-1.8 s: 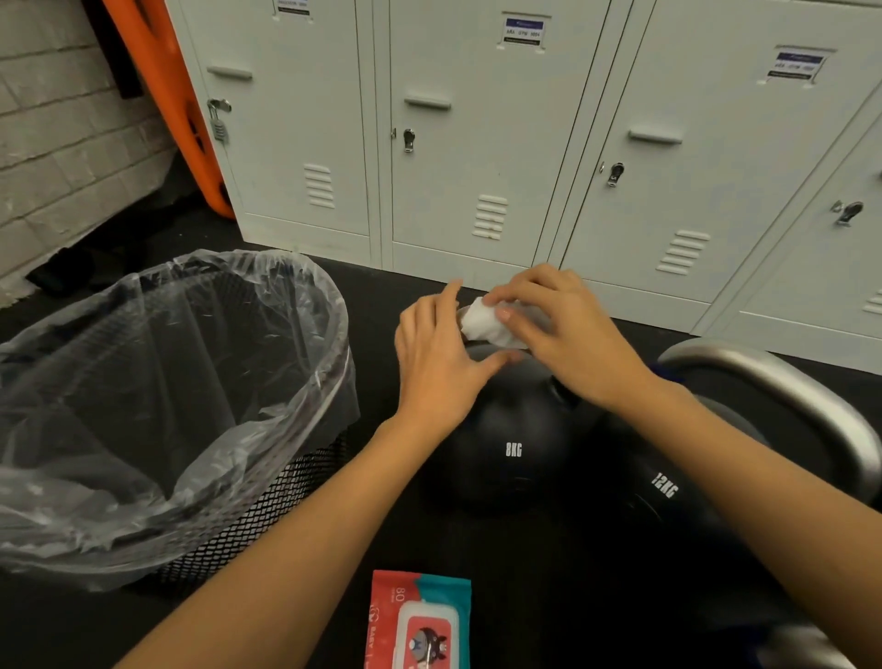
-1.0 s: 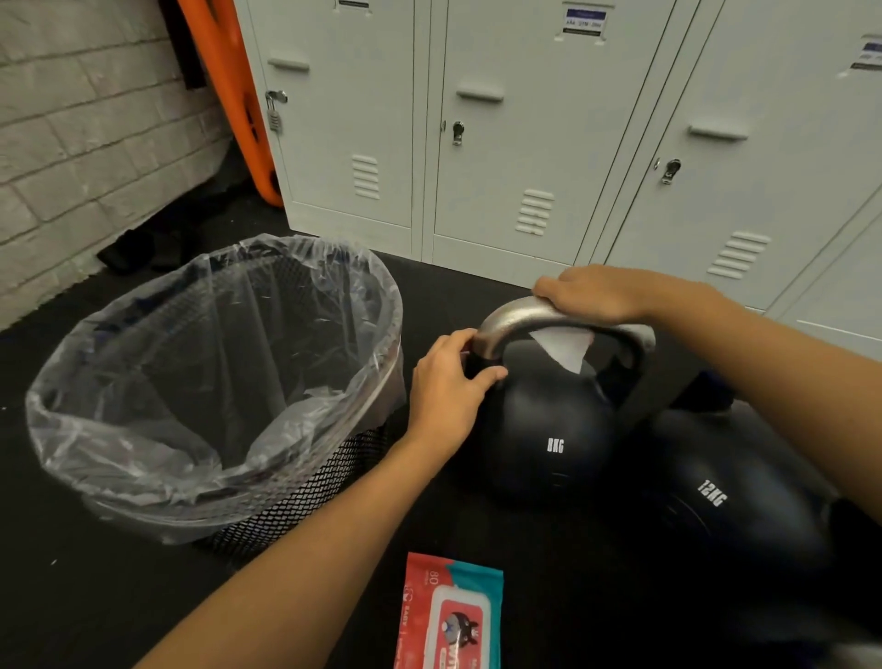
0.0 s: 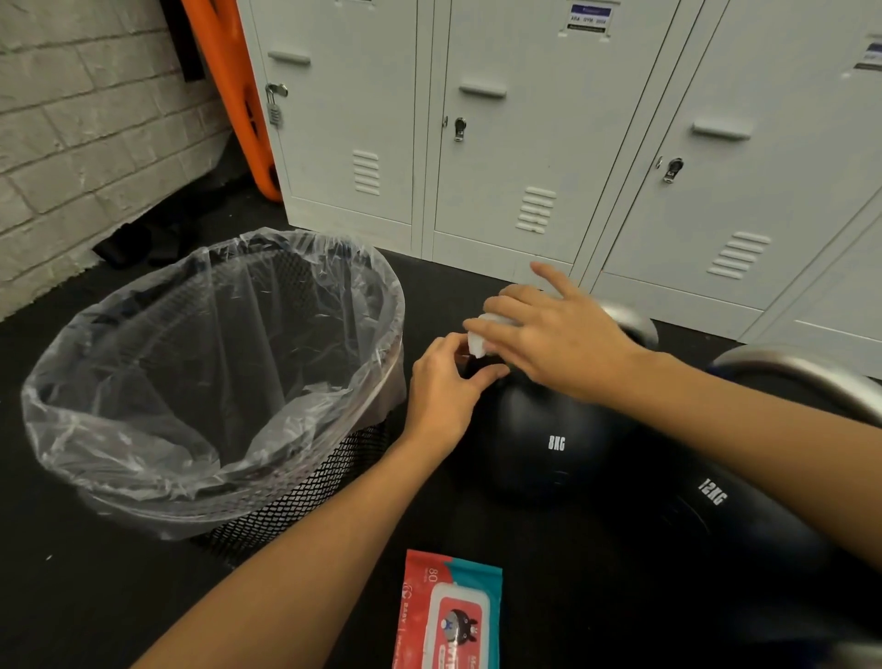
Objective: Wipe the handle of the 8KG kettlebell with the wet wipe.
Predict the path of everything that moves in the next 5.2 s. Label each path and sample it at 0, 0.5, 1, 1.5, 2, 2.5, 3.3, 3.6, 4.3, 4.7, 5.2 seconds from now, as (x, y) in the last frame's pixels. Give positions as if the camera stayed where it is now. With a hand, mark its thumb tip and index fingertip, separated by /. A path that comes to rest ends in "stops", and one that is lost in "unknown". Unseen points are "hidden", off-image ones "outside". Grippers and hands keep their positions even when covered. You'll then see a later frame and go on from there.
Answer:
white wet wipe: (482, 337) (529, 358) (562, 304) (494, 316) (600, 304) (556, 319) (598, 317) (555, 364) (499, 355) (492, 370) (494, 368)
left hand: (507, 365)/(484, 346) (505, 366)/(481, 345) (505, 368)/(482, 342) (501, 364)/(481, 348) (503, 366)/(480, 342) (503, 368)/(478, 342) (495, 363)/(482, 340) (468, 355)/(481, 337) (468, 368)/(481, 338) (468, 371)/(481, 340) (453, 363)/(482, 343)
right hand: (498, 339)/(489, 327) (472, 310)/(504, 322) (572, 319)/(549, 284) (517, 351)/(476, 332) (607, 318)/(591, 289) (564, 281)/(555, 315) (611, 338)/(602, 302) (561, 359)/(552, 350) (490, 371)/(481, 335) (468, 396)/(482, 339) (489, 385)/(480, 339)

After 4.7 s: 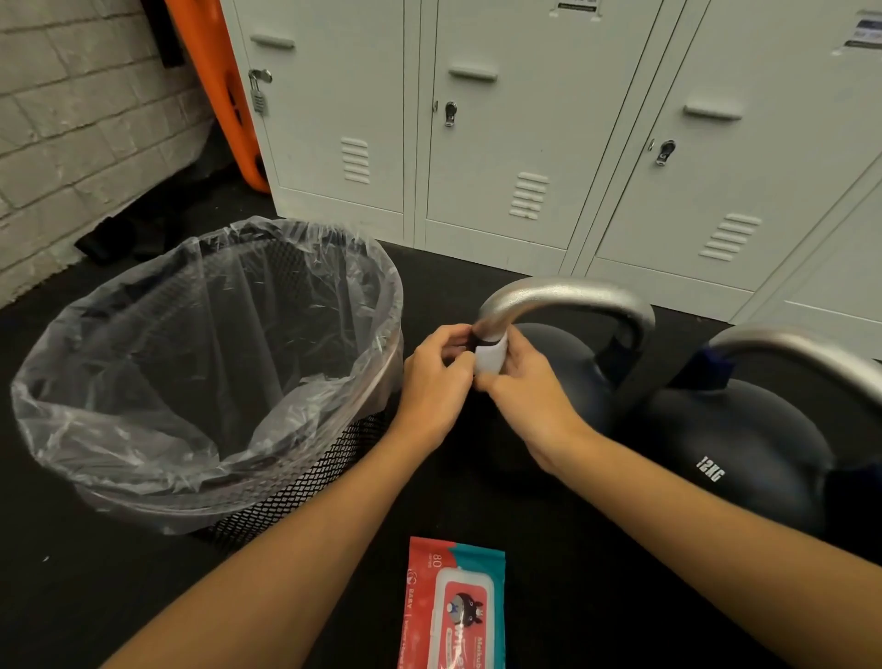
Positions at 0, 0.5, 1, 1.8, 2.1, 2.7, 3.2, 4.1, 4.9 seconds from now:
white wet wipe: (491, 356) (492, 354) (499, 348) (565, 260) (508, 291) hidden hidden (514, 341) (524, 294)
left hand: (467, 358)/(479, 326) (452, 350)/(481, 329) (439, 313)/(479, 327) (434, 302)/(477, 321) (438, 298)/(472, 312) (525, 277)/(532, 279) (487, 279)/(529, 329) (477, 266)/(522, 346) (516, 311)/(504, 272)
right hand: (468, 382)/(479, 326) (488, 371)/(477, 326) (471, 365)/(473, 319) (560, 259)/(546, 244) (521, 302)/(502, 273) (575, 246)/(565, 229) (554, 250)/(543, 267) (554, 257)/(541, 276) (570, 244)/(541, 272)

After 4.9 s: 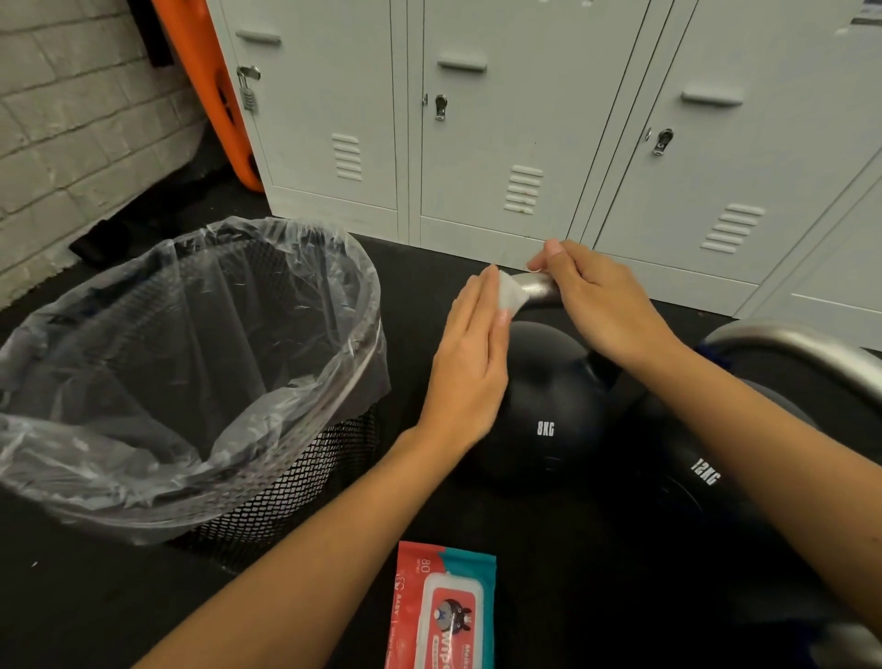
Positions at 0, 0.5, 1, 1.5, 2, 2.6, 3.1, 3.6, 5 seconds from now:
white wet wipe: (509, 292) (487, 308) (471, 330) (472, 338) (547, 286) (506, 294) (495, 299) (488, 308) (466, 327)
left hand: (499, 310)/(488, 269) (491, 327)/(467, 277) (488, 338)/(458, 297) (485, 336)/(461, 299) (576, 313)/(538, 223) (481, 360)/(461, 329) (481, 359)/(456, 327) (481, 358)/(457, 328) (482, 381)/(450, 355)
right hand: (555, 239)/(527, 269) (548, 244)/(525, 275) (549, 245)/(524, 273) (546, 246)/(525, 276) (586, 192)/(562, 189) (505, 261)/(500, 274) (490, 284)/(477, 280) (478, 297)/(469, 294) (461, 308)/(485, 310)

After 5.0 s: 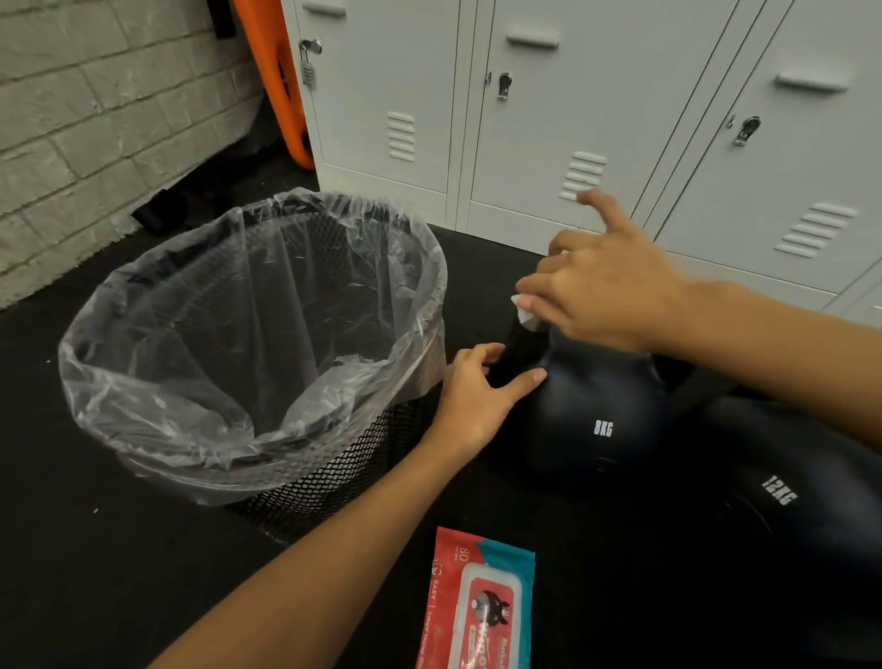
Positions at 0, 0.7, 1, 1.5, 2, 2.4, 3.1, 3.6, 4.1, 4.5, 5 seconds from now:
white wet wipe: (528, 316) (640, 308) (664, 316) (530, 319) (570, 287) (605, 285) (531, 330) (527, 354) (528, 369) (525, 357) (530, 364)
left hand: (539, 373)/(504, 344) (547, 368)/(513, 339) (546, 353)/(521, 326) (523, 360)/(492, 322) (503, 328)/(504, 297) (597, 262)/(597, 235) (517, 282)/(553, 307) (519, 332)/(513, 305) (532, 366)/(505, 323) (527, 344)/(511, 316) (563, 360)/(503, 318)
right hand: (527, 295)/(547, 299) (607, 251)/(601, 281) (631, 245)/(640, 291) (569, 343)/(531, 310) (586, 302)/(565, 264) (655, 222)/(629, 204) (632, 241)/(638, 298) (632, 240)/(643, 299) stops

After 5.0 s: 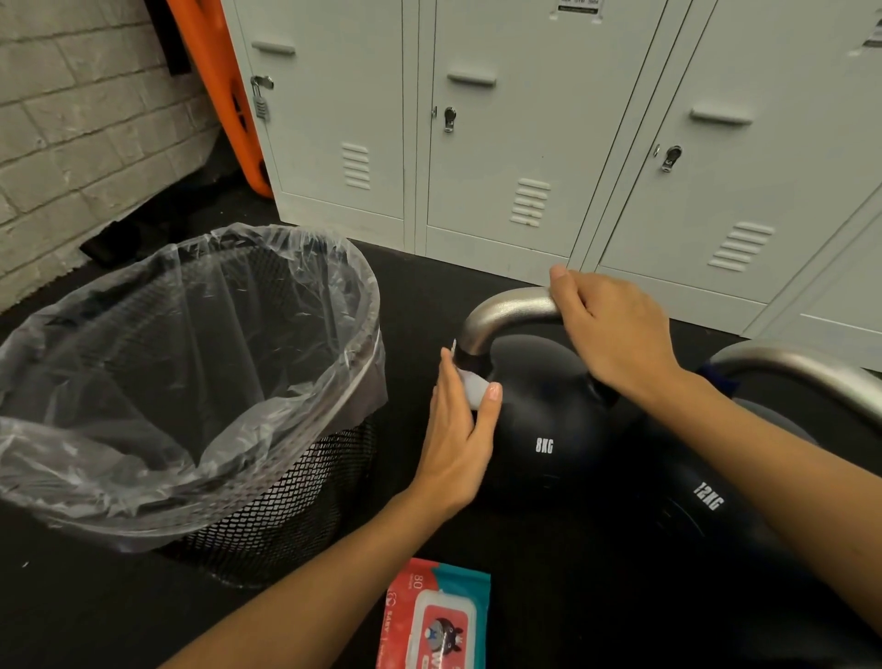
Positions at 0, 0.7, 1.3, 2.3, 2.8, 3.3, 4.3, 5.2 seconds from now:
white wet wipe: (471, 386) (465, 364) (476, 325) (604, 310) (516, 292) (586, 340) (598, 318) (603, 339)
left hand: (500, 382)/(446, 342) (447, 307)/(493, 340) (467, 324)/(469, 289) (544, 349)/(485, 270) (488, 368)/(453, 314) (490, 368)/(466, 324) stops
right hand: (557, 265)/(573, 319) (558, 262)/(573, 319) (647, 219)/(590, 259) (620, 281)/(604, 268) (527, 294)/(513, 294) (588, 268)/(587, 311) (581, 331)/(620, 281) (680, 306)/(616, 305)

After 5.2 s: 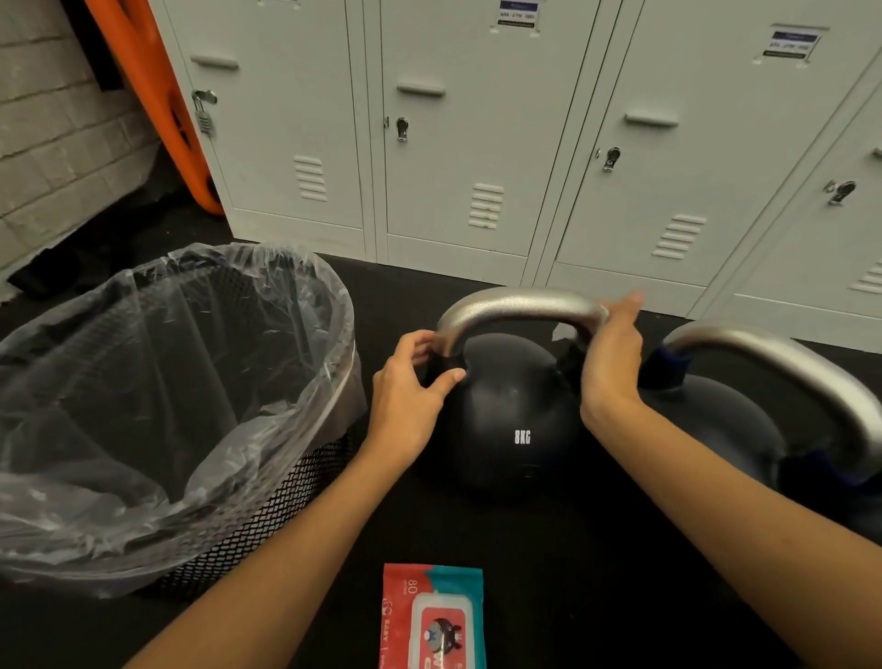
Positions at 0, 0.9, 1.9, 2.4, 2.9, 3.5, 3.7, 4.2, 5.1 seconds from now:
white wet wipe: (568, 331) (565, 329) (572, 332) (566, 330) hidden hidden hidden hidden (518, 329)
left hand: (464, 370)/(439, 329) (464, 373)/(443, 333) (465, 371)/(443, 334) (464, 371)/(444, 337) (462, 389)/(426, 363) (483, 414)/(431, 368) (502, 444)/(434, 368) (494, 446)/(425, 368) (491, 446)/(424, 368)
right hand: (633, 295)/(576, 299) (610, 302)/(576, 305) (610, 309)/(582, 315) (580, 270)/(561, 296) (421, 328)/(437, 321) (429, 320)/(450, 330) (425, 358)/(438, 356) (430, 367)/(438, 364) (509, 274)/(526, 308)

